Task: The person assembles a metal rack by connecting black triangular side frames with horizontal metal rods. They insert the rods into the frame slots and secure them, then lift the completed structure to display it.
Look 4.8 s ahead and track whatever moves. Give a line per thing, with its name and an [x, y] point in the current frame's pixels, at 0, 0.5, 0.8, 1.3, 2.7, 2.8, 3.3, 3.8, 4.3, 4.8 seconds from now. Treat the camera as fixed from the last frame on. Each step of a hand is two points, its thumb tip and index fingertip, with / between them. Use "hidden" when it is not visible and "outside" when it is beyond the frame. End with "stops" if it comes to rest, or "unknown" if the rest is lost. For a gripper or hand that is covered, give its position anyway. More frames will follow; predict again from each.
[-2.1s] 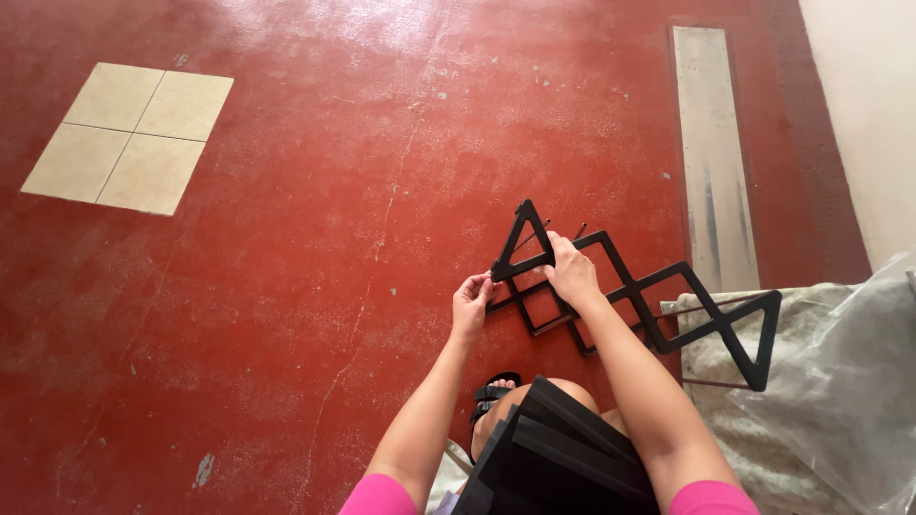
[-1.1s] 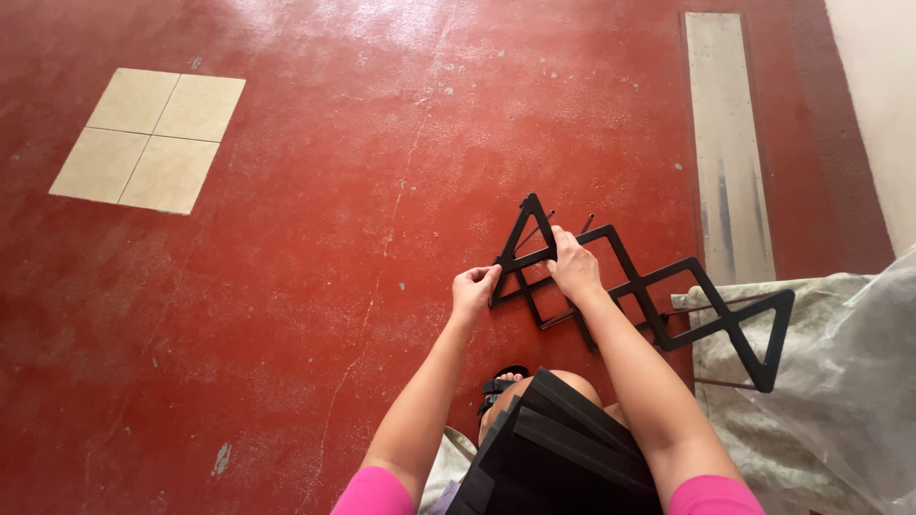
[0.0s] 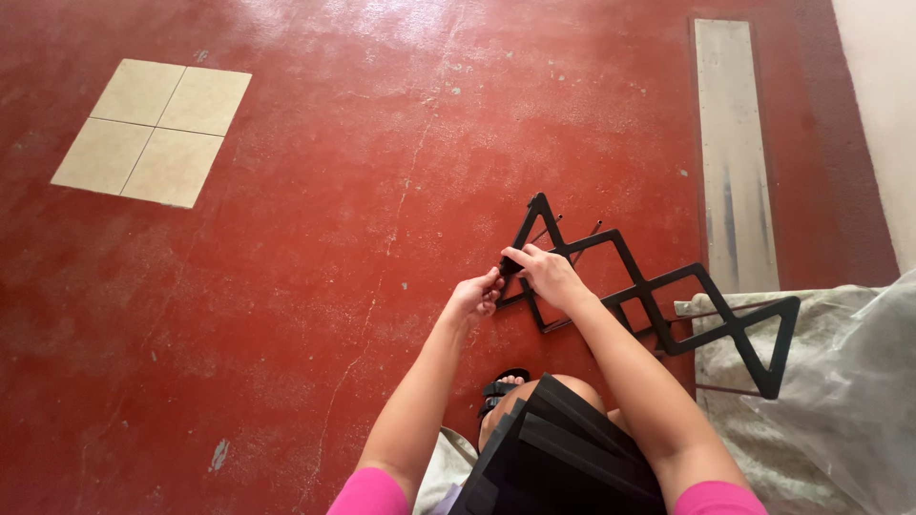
left hand: [493, 269]/[498, 279] [498, 277]/[498, 270] [502, 278]/[500, 272] [495, 277]/[505, 274] [501, 285]/[507, 279] [503, 285]/[509, 281] [499, 278]/[511, 281] [510, 268]/[508, 273] [500, 269]/[505, 268] [502, 285]/[502, 274]
right hand: [523, 272]/[507, 247] [518, 272]/[508, 249] [518, 276]/[506, 252] [521, 275]/[507, 256] [515, 283]/[506, 263] [516, 287]/[509, 268] [515, 288]/[508, 261] [516, 271]/[513, 249] [513, 276]/[513, 251] [512, 271]/[526, 256]

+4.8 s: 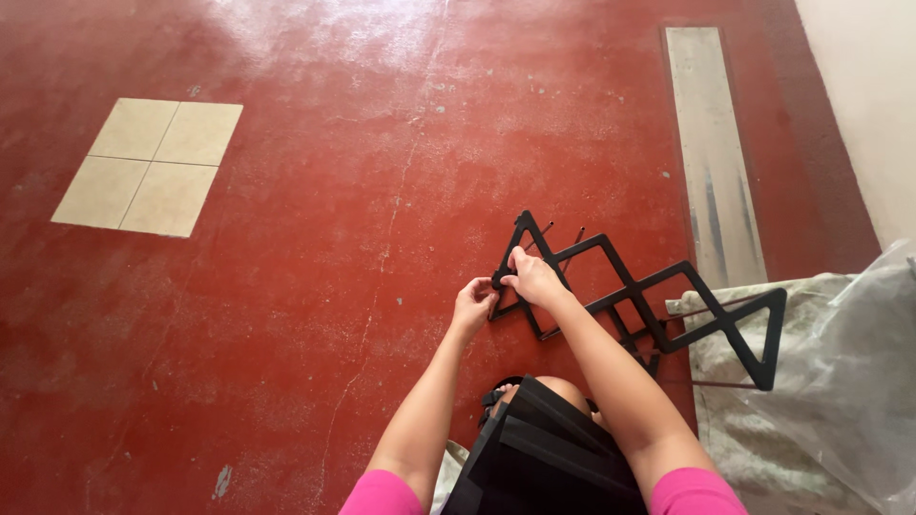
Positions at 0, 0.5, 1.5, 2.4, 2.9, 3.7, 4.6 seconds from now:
black zigzag rack frame with rods: [633, 289] [628, 293] [634, 307] [630, 301] [622, 304] [617, 310] [618, 313]
left hand: [495, 295]/[495, 284] [513, 229]/[507, 227] [516, 227]/[520, 235] [517, 225]/[518, 229] [505, 228]/[502, 232] stops
right hand: [502, 280]/[515, 264] [506, 285]/[508, 278] [524, 229]/[517, 226] [521, 227]/[516, 227] [512, 228]/[505, 231] [502, 227]/[499, 234] [504, 229]/[500, 234]

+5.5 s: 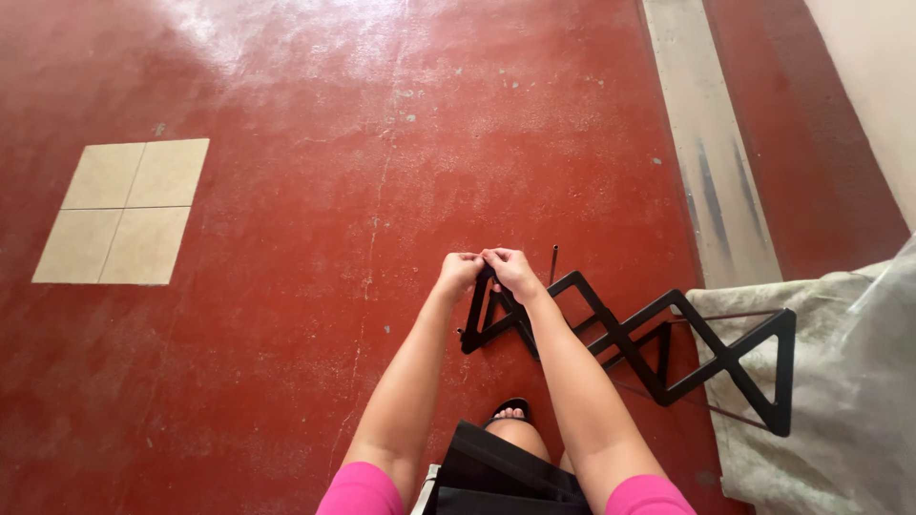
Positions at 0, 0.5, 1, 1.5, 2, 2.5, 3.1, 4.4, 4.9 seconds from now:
black zigzag rack frame with rods: [618, 333] [623, 340] [609, 341] [603, 326] [612, 317] [610, 314] [610, 315] [613, 315] [617, 318]
left hand: [484, 257]/[487, 261] [486, 254]/[482, 264] [478, 262]/[472, 271] [453, 330]/[458, 315] [466, 325]/[465, 315] [466, 320]/[469, 313] [466, 322]/[469, 313] [463, 323]/[470, 320] [467, 327]/[472, 322]
right hand: [486, 251]/[479, 257] [487, 255]/[481, 262] [480, 260]/[477, 266] [484, 284]/[479, 275] [482, 328]/[484, 308] [479, 325]/[481, 310] [481, 326]/[484, 313] [487, 323]/[488, 317] [467, 325]/[488, 321]

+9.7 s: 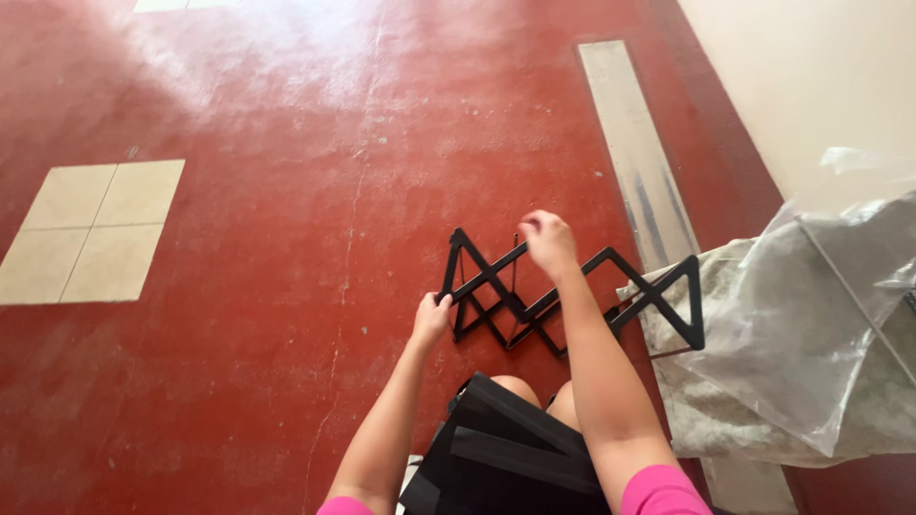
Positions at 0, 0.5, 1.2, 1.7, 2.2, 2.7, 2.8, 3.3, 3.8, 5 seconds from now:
left hand: [448, 295]/[442, 296] [511, 230]/[517, 223] [521, 237]/[524, 237] [523, 234]/[521, 237] [524, 235]/[525, 235] [526, 235]/[517, 223] [523, 234]/[516, 222] [518, 237]/[517, 236] [518, 233]/[523, 230] [520, 303]/[518, 311]
right hand: [522, 223]/[526, 221] [535, 236]/[545, 237] [530, 239]/[531, 242] [528, 238]/[535, 240] [531, 233]/[534, 232] [528, 234]/[531, 237] [527, 234]/[530, 237] [531, 226]/[519, 240] [548, 219]/[547, 220] [525, 316]/[516, 313]

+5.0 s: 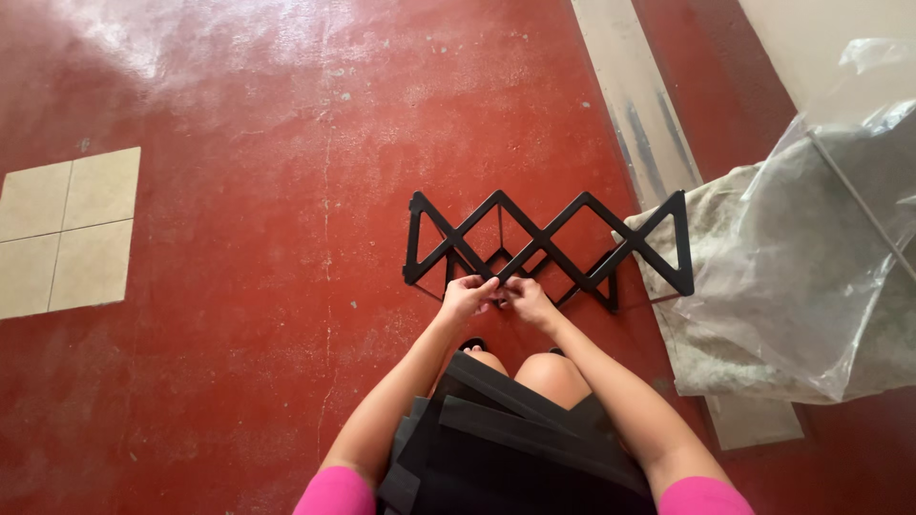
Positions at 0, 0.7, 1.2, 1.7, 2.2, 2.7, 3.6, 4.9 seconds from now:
left hand: [494, 279]/[494, 286] [499, 279]/[496, 287] [494, 282]/[494, 285] [500, 272]/[506, 281] [502, 270]/[501, 280] [502, 271]/[500, 288] [502, 270]/[502, 282] [472, 365]/[485, 356]
right hand: [502, 290]/[493, 287] [501, 293]/[495, 293] [503, 280]/[487, 296] [507, 277]/[501, 297] [506, 276]/[501, 296] [505, 275]/[499, 297] [506, 275]/[493, 290] [582, 273]/[571, 280]

